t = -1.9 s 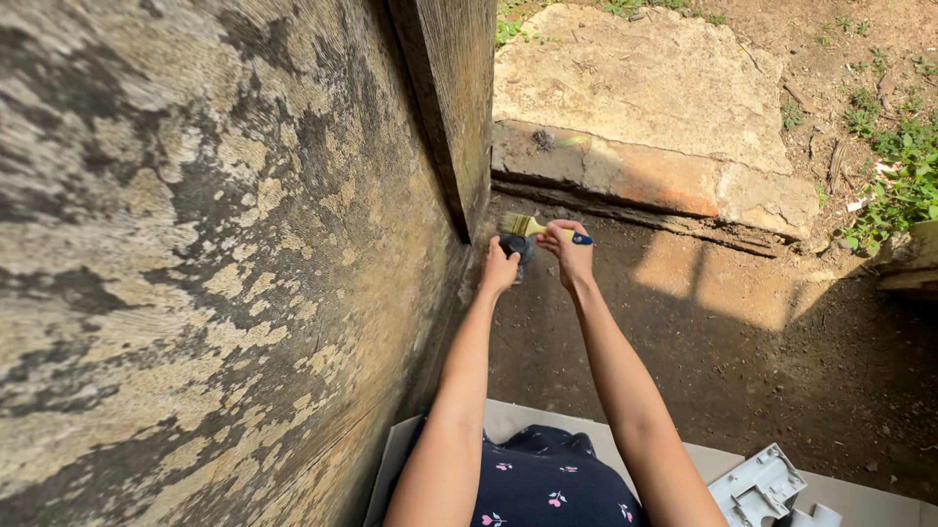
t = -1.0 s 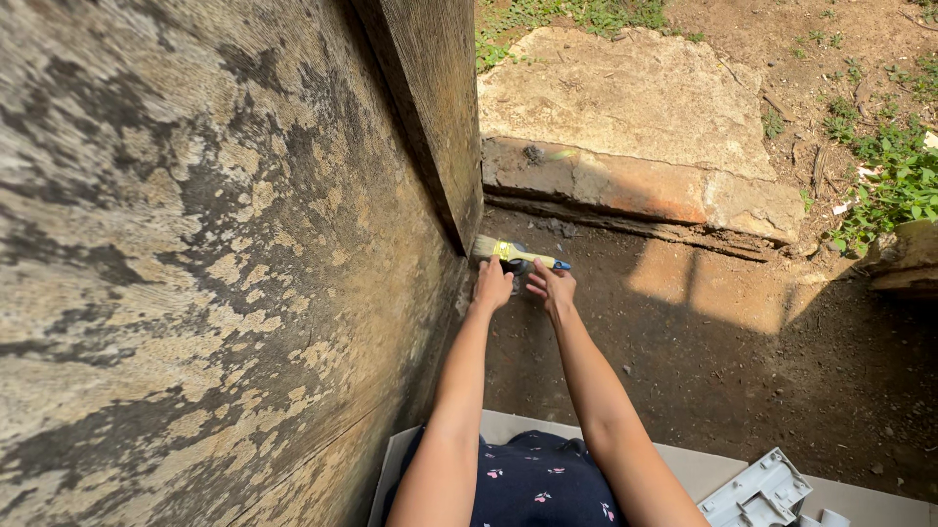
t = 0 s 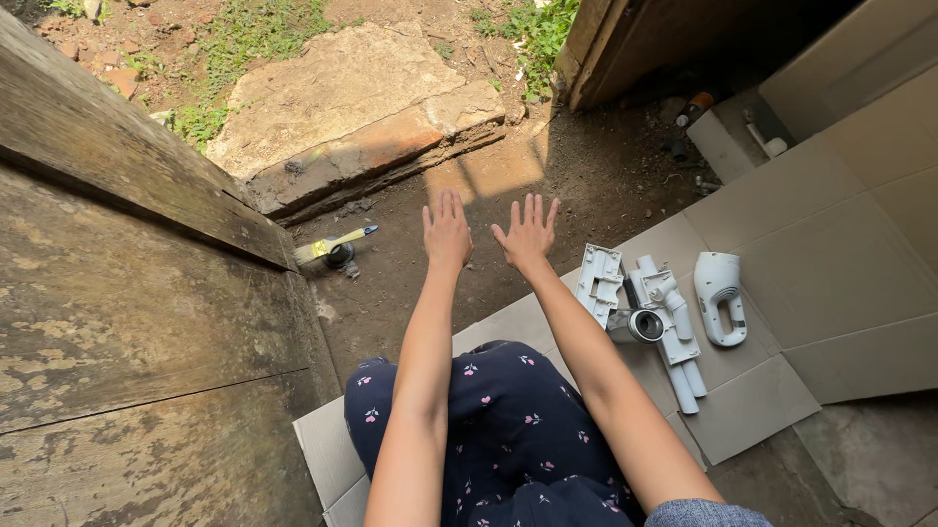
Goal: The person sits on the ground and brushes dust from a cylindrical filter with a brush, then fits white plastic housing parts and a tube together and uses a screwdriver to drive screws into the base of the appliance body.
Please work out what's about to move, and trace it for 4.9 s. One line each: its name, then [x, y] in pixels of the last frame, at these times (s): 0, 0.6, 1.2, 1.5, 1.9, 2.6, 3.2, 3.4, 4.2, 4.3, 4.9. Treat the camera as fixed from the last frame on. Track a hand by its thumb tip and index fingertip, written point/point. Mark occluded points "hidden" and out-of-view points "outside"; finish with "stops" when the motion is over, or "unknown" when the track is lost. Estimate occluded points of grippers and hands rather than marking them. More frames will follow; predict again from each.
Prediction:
white nozzle base plate with red strip: [598, 284] [598, 284] [598, 284] [598, 284] [598, 284] [598, 284] [582, 203] [556, 170] [478, 190] [479, 194] [489, 207]
white swivel elbow tube: [676, 306] hidden hidden hidden [660, 252] [580, 278] [586, 193] [614, 168] [525, 205] [528, 215] [542, 244]
left hand: [470, 228]/[454, 183] [606, 238]/[605, 189] [606, 280]/[603, 243] [592, 287]/[584, 254] [588, 269]/[571, 246] [560, 279]/[538, 260] [570, 188]/[577, 201] [534, 158]/[537, 182] [468, 195]/[461, 191] [465, 195]/[457, 185] [483, 209]/[462, 192]
right hand: [484, 218]/[513, 185] [633, 253]/[656, 246] [659, 296]/[664, 271] [662, 302]/[666, 269] [646, 255]/[680, 230] [586, 281]/[597, 271] [569, 201]/[593, 186] [587, 176]/[605, 160] [522, 219]/[519, 178] [519, 217]/[506, 188] [523, 237]/[506, 227]

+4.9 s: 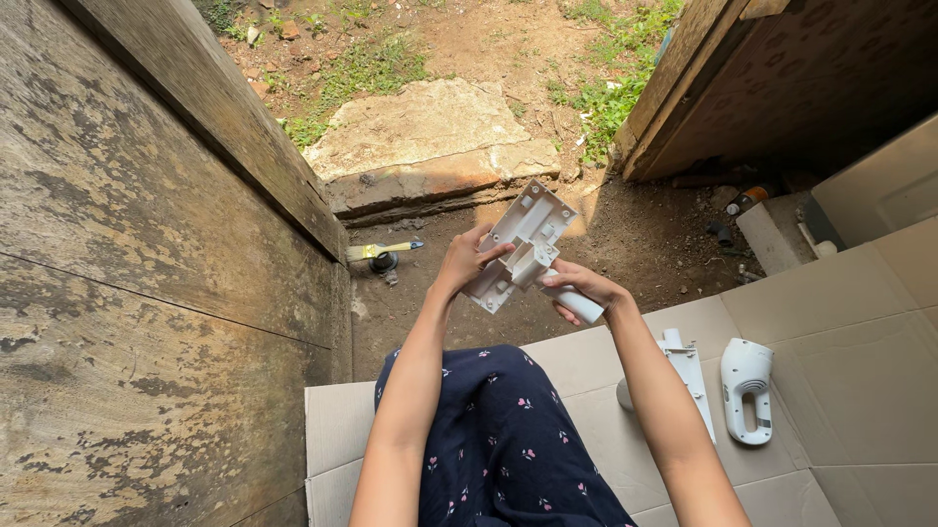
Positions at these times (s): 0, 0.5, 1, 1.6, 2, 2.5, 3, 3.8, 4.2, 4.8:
white nozzle base plate with red strip: [519, 246] [523, 245] [510, 230] [510, 237] [505, 236] [508, 234] [501, 234] [499, 235] [500, 237] [506, 238]
white swivel elbow tube: [561, 290] [558, 293] [554, 277] [550, 256] stops
left hand: [514, 248]/[499, 230] [514, 248]/[497, 236] [456, 209]/[499, 204] [490, 245]/[505, 222] [487, 248]/[499, 217] [491, 249]/[501, 219] [485, 248]/[494, 218] [483, 249]/[493, 220] [485, 249]/[496, 224] [490, 252]/[501, 224]
right hand: [545, 279]/[533, 270] [542, 270]/[534, 270] [530, 265]/[537, 225] [542, 268]/[556, 237] [535, 268]/[551, 235] [530, 259]/[550, 218] [543, 274]/[552, 240] [538, 275]/[554, 229] [539, 276]/[550, 237] [538, 272]/[537, 234]

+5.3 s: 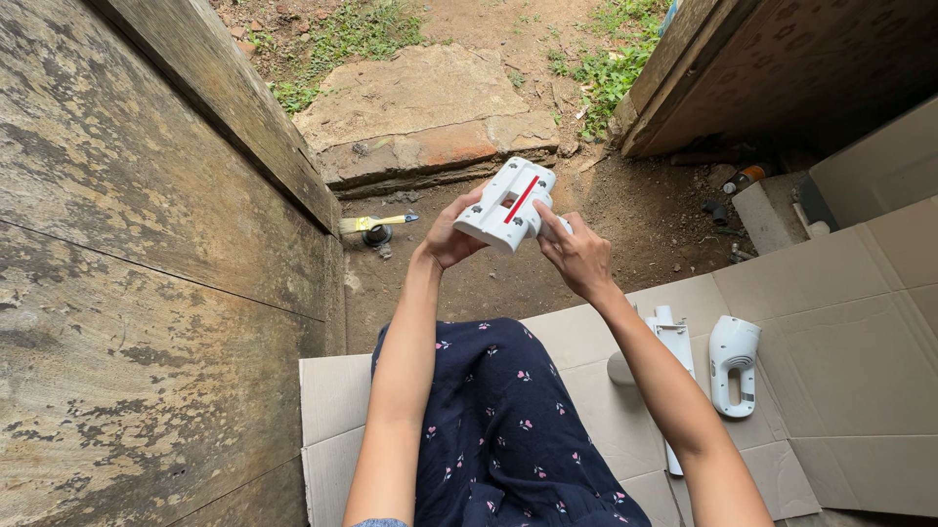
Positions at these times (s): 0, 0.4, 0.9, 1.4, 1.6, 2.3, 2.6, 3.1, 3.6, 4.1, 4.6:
white nozzle base plate with red strip: [506, 203] [511, 196] [506, 199] [493, 197] [496, 198] [504, 213] [521, 221] [539, 183] [517, 185] [545, 207] [540, 198]
white swivel elbow tube: [554, 228] [520, 220] [543, 257] [538, 241] [539, 242] [536, 262] [552, 282] [537, 250] [517, 245] [471, 222] [519, 258]
left hand: [476, 193]/[498, 181] [454, 176]/[483, 168] [515, 229]/[487, 189] [507, 219]/[470, 195] [510, 223]/[475, 196] [516, 238]/[481, 215] [529, 243]/[498, 214] [532, 212]/[526, 214] [511, 202]/[512, 201] [521, 226]/[532, 201] [529, 225]/[520, 192]
right hand: [537, 239]/[537, 202] [528, 229]/[533, 200] [532, 231]/[518, 230] [540, 248]/[537, 247] [550, 235]/[541, 247] [534, 244]/[527, 244] [519, 256]/[522, 244] [546, 202]/[532, 202] [527, 204]/[528, 208] [543, 210]/[530, 199] [542, 205]/[535, 193]

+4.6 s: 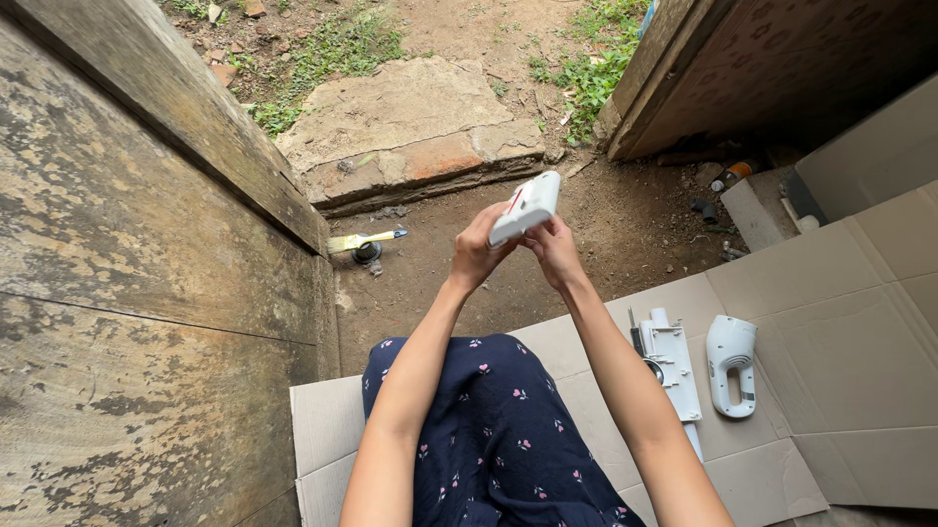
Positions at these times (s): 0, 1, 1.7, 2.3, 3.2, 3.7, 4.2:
white nozzle base plate with red strip: [528, 208] [628, 285] [604, 281] [559, 214] [472, 219] [460, 216] [442, 203]
white swivel elbow tube: [511, 269] [595, 322] [575, 317] [552, 268] [499, 258] [487, 249] [480, 260]
white nozzle top cover: [673, 367] [673, 367] [697, 363] [721, 217] [502, 185] [484, 189] [486, 198]
left hand: [519, 236]/[507, 203] [623, 295]/[610, 298] [601, 290]/[588, 294] [565, 229]/[554, 230] [490, 221]/[482, 213] [475, 214]/[474, 210] [486, 222]/[483, 222]
right hand: [530, 215]/[522, 203] [672, 327]/[680, 323] [637, 353]/[642, 346] [678, 225]/[693, 229] [544, 204]/[542, 192] [529, 216]/[576, 201] [511, 259]/[515, 185]

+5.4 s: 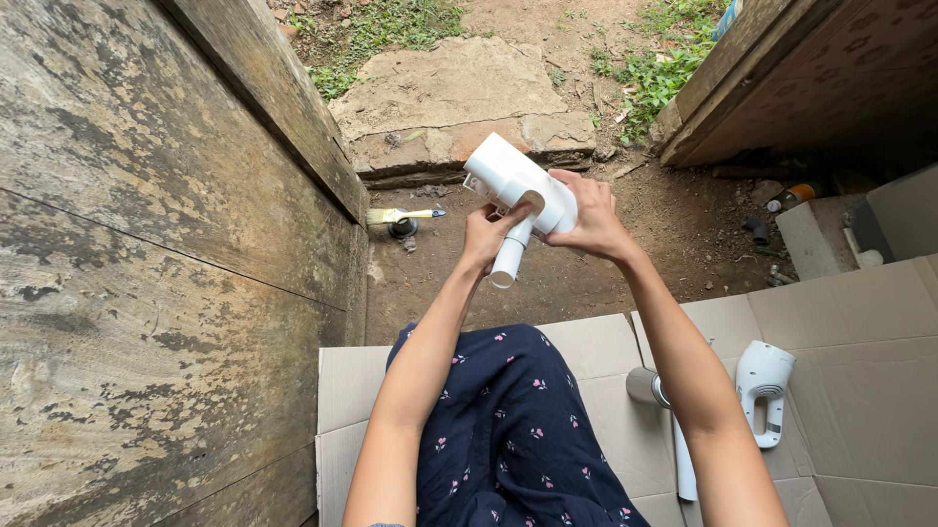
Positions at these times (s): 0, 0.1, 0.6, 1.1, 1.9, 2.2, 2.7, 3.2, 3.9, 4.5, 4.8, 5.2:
white nozzle base plate with red strip: [478, 184] [475, 184] [467, 192] [491, 216] [515, 213] [523, 211] hidden hidden [548, 211] [542, 232] [534, 217] [534, 210]
white swivel elbow tube: [511, 252] [503, 251] [492, 253] [494, 257] [492, 257] [487, 276] [517, 246] [534, 221] [512, 231] [624, 236] [496, 274] [503, 298]
white nozzle top cover: [520, 184] [521, 177] [508, 182] [512, 194] [505, 196] [532, 202] [561, 226] [579, 218] [542, 213] [544, 223] [546, 223] [545, 213]
left hand: [527, 210]/[518, 208] [515, 207]/[508, 209] [503, 214]/[494, 210] [471, 189]/[505, 208] [506, 202]/[505, 215] [532, 230]/[509, 209] [516, 263]/[503, 248] [519, 237]/[516, 219] [538, 238]/[517, 193] [524, 236]/[524, 208] [538, 237]/[525, 203] [550, 224]/[523, 206]
right hand: [548, 245]/[555, 175] [542, 240]/[554, 166] [527, 243]/[538, 171] [533, 259]/[536, 182] [529, 266]/[530, 187] [533, 225]/[544, 182] [556, 212]/[558, 212] [582, 199]/[576, 214] [550, 233]/[573, 206] [550, 246]/[572, 217] [549, 248]/[560, 216] [515, 234]/[563, 178]

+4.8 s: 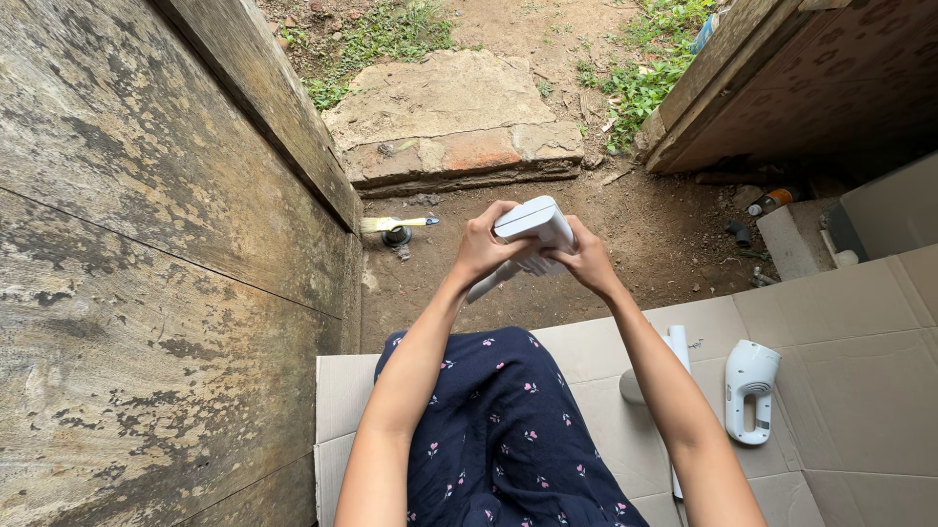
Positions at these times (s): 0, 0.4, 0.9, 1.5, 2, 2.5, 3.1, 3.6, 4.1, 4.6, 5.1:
white nozzle base plate with red strip: [528, 224] [528, 217] [530, 215] [512, 210] [510, 210] [518, 213] [529, 208] [513, 229] [509, 234] [513, 230] [522, 231]
white swivel elbow tube: [491, 280] [499, 303] [508, 290] [499, 286] [502, 288] [507, 293] [522, 297] [558, 286] [562, 281] [562, 286] [576, 264]
white nozzle top cover: [539, 230] [538, 219] [542, 217] [524, 212] [522, 213] [529, 213] [542, 204] [530, 221] [523, 229] [527, 225] [534, 228]
left hand: [532, 243]/[519, 210] [544, 231]/[516, 213] [517, 202]/[529, 173] [501, 199]/[517, 175] [500, 199]/[517, 175] [506, 201]/[521, 176] [525, 205]/[525, 166] [519, 207]/[516, 163] [512, 208]/[511, 163] [517, 214]/[514, 163] [521, 205]/[526, 181]
right hand: [542, 254]/[552, 223] [509, 241]/[555, 185] [513, 250]/[544, 179] [501, 244]/[522, 175] [499, 246]/[523, 170] [503, 250]/[529, 168] [521, 239]/[531, 170] [523, 233]/[523, 175] [516, 233]/[519, 175] [511, 242]/[524, 169] [539, 192]/[536, 173]

